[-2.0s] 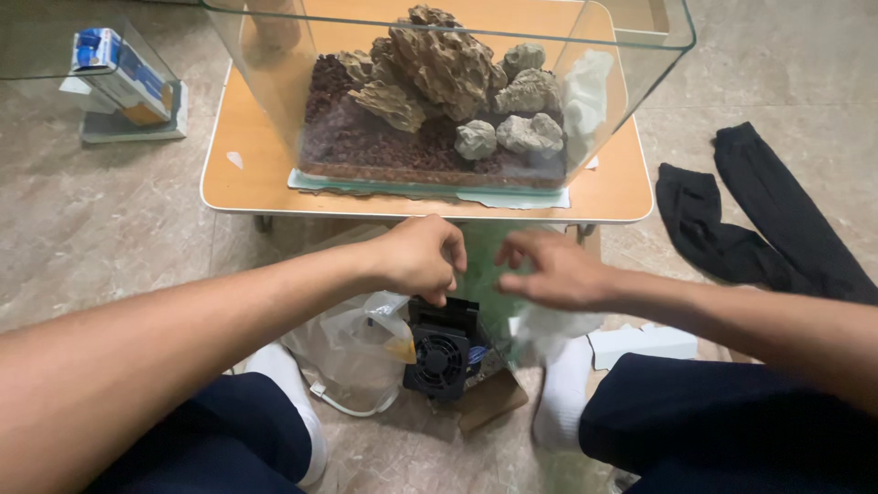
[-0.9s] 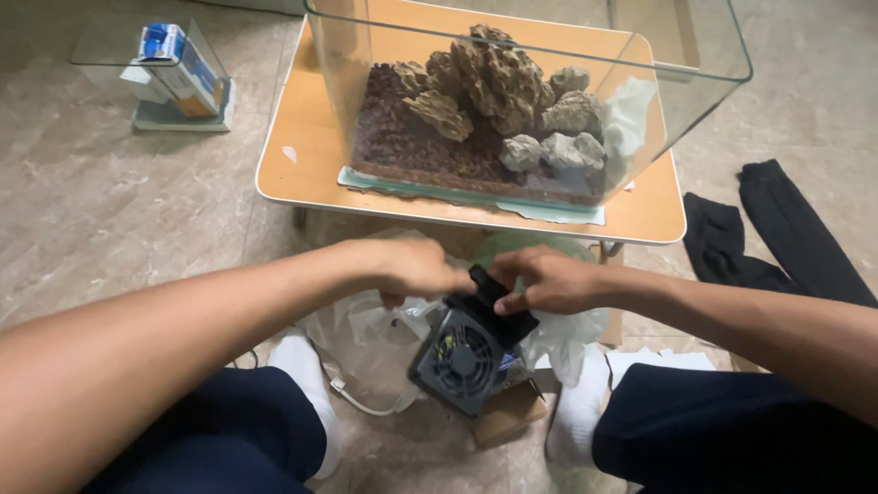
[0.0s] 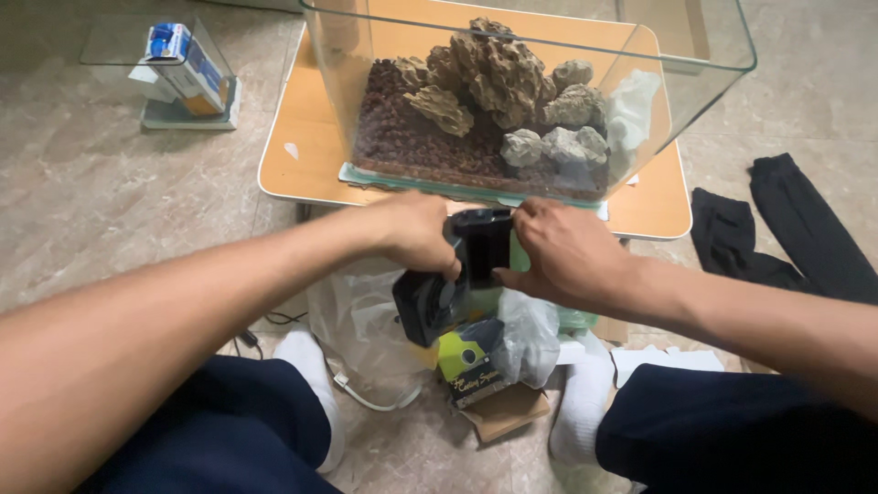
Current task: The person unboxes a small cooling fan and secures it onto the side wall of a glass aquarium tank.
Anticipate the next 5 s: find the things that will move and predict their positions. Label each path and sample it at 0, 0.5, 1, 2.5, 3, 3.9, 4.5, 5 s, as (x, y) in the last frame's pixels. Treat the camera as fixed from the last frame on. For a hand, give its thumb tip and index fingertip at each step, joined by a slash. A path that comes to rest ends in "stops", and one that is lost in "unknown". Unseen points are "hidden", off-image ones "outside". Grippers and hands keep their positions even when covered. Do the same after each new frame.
black clip-on cooling fan: (450, 274) (453, 271) (525, 229) outside outside outside outside outside
left hand: (460, 278)/(435, 244) (454, 266)/(445, 230) (476, 218)/(487, 175) outside outside outside outside outside
right hand: (500, 283)/(528, 237) (482, 286)/(480, 260) (520, 133)/(462, 113) outside outside outside outside outside

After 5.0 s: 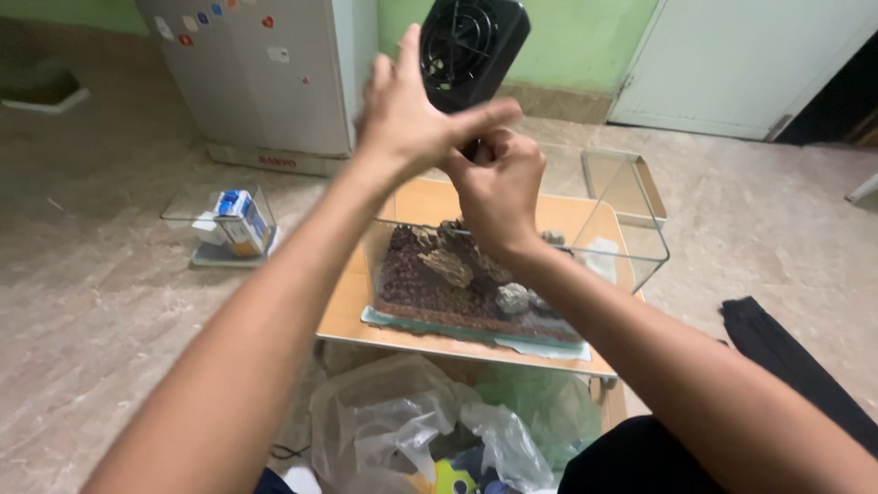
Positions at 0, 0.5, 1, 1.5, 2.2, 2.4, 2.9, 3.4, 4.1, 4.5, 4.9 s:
black clip-on cooling fan: (471, 62) (384, 85) (408, 90) (614, 98) (657, 144) (659, 153) (656, 162) (634, 176) (635, 177) (626, 173) (622, 172)
left hand: (506, 94)/(416, 22) (405, 115)/(399, 37) (411, 136)/(416, 42) (568, 130)/(584, 102) (668, 106)/(660, 125) (654, 106)/(647, 128) (664, 117)/(644, 130) (640, 150)/(605, 136) (625, 126)/(609, 133) (622, 134)/(603, 130) (613, 132)/(594, 135)
right hand: (436, 144)/(473, 178) (452, 131)/(421, 138) (476, 156)/(464, 132) (587, 127)/(627, 108) (651, 180)/(705, 162) (651, 198)/(692, 160) (650, 220)/(653, 213) (702, 233)/(674, 207) (680, 217)/(681, 202) (677, 214)/(674, 200) (664, 220)/(660, 208)

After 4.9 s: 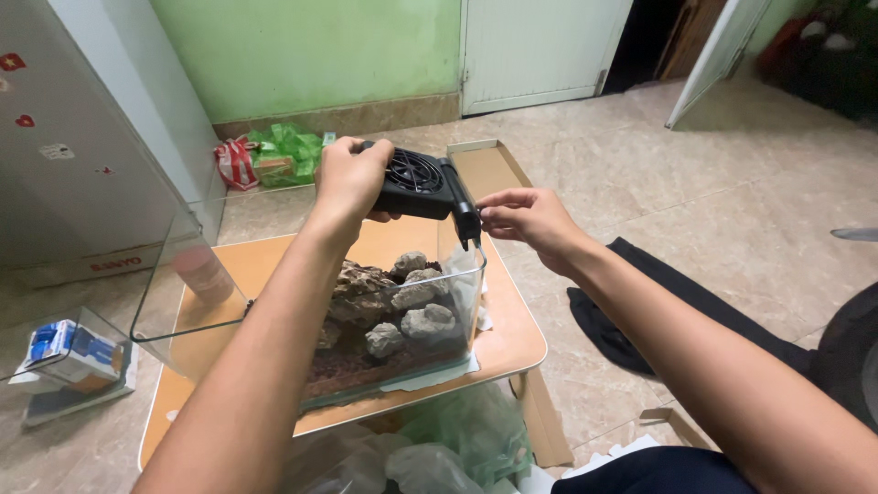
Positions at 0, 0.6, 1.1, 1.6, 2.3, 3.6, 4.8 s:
black clip-on cooling fan: (418, 187) (408, 188) (405, 190) (410, 187) (442, 153) (468, 145) (432, 144)
left hand: (389, 154)/(383, 157) (394, 159)/(375, 151) (390, 161)/(375, 150) (393, 155)/(381, 143) (405, 111)/(375, 126) (466, 129)/(440, 113) (452, 112)/(436, 120)
right hand: (482, 216)/(479, 203) (478, 210)/(474, 197) (484, 210)/(477, 207) (486, 214)/(476, 210) (509, 181)/(502, 177) (478, 187)/(483, 176) (472, 189)/(486, 197)

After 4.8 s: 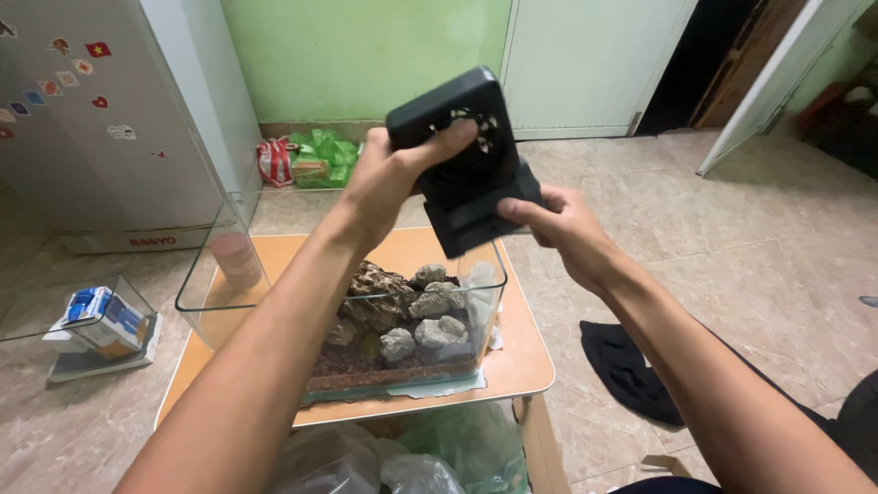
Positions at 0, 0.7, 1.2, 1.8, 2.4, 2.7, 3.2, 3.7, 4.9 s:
black clip-on cooling fan: (464, 162) (460, 168) (485, 169) (481, 192) (480, 202) (475, 220) (474, 215) (475, 196) (458, 208)
left hand: (486, 135)/(470, 141) (456, 135)/(469, 133) (483, 175)/(473, 133) (449, 215)/(469, 185) (447, 222)/(463, 180) (441, 238)/(449, 196) (416, 251)/(451, 193) (440, 192)/(460, 169) (453, 239)/(423, 164)
right hand: (495, 208)/(507, 218) (482, 227)/(472, 219) (508, 205)/(535, 221) (499, 211)/(533, 225) (500, 208)/(524, 201) (488, 221)/(522, 229) (496, 221)/(508, 195) (492, 242)/(507, 192) (481, 249)/(498, 244)

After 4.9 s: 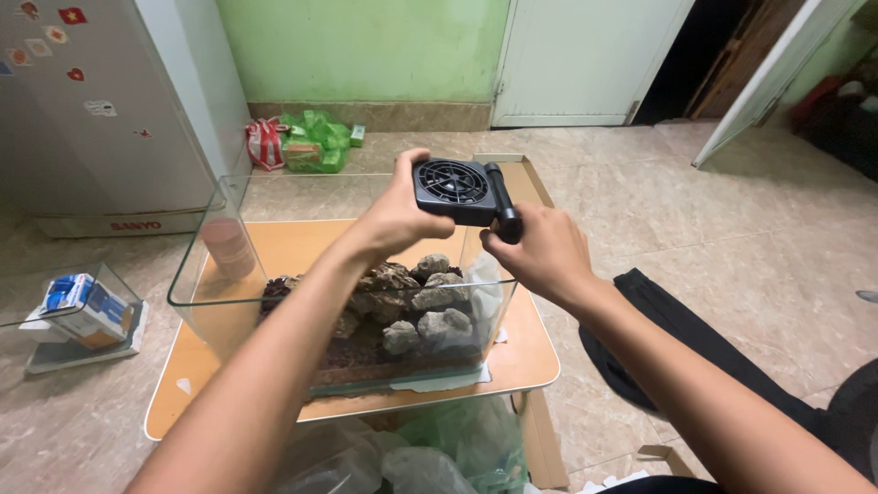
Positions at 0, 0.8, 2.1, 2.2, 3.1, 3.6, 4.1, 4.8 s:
black clip-on cooling fan: (464, 195) (445, 176) (483, 166) (467, 169) (469, 184) (466, 180) (476, 180) (476, 183)
left hand: (458, 227)/(427, 148) (449, 158)/(431, 169) (482, 135)/(463, 162) (463, 137)/(449, 164) (461, 158)/(444, 177) (452, 166)/(450, 179) (468, 147)/(458, 167) (467, 223)/(471, 193)
right hand: (487, 238)/(503, 233) (517, 163)/(491, 173) (547, 133)/(512, 189) (530, 154)/(514, 201) (490, 234)/(512, 227) (487, 229)/(517, 231) (495, 228)/(523, 227) (518, 217)/(544, 233)

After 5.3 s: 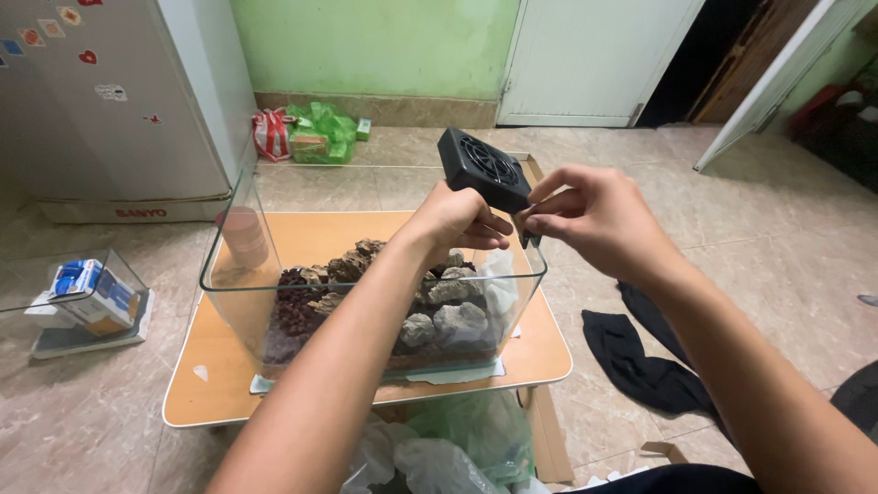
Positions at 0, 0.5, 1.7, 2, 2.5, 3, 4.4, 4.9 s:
black clip-on cooling fan: (487, 176) (485, 173) (502, 175) (505, 173) (510, 170) (500, 175) stops
left hand: (492, 221)/(504, 207) (506, 231)/(512, 215) (501, 218)/(500, 210) (503, 218)/(500, 212) (505, 213)/(502, 212) (502, 215)/(498, 204) (509, 221)/(503, 210) (502, 212)/(496, 204)
right hand: (530, 230)/(524, 201) (516, 240)/(515, 229) (521, 230)/(528, 241) (519, 228)/(530, 239) (515, 229)/(527, 237) (517, 234)/(528, 241) (527, 228)/(538, 244) (527, 228)/(538, 245)

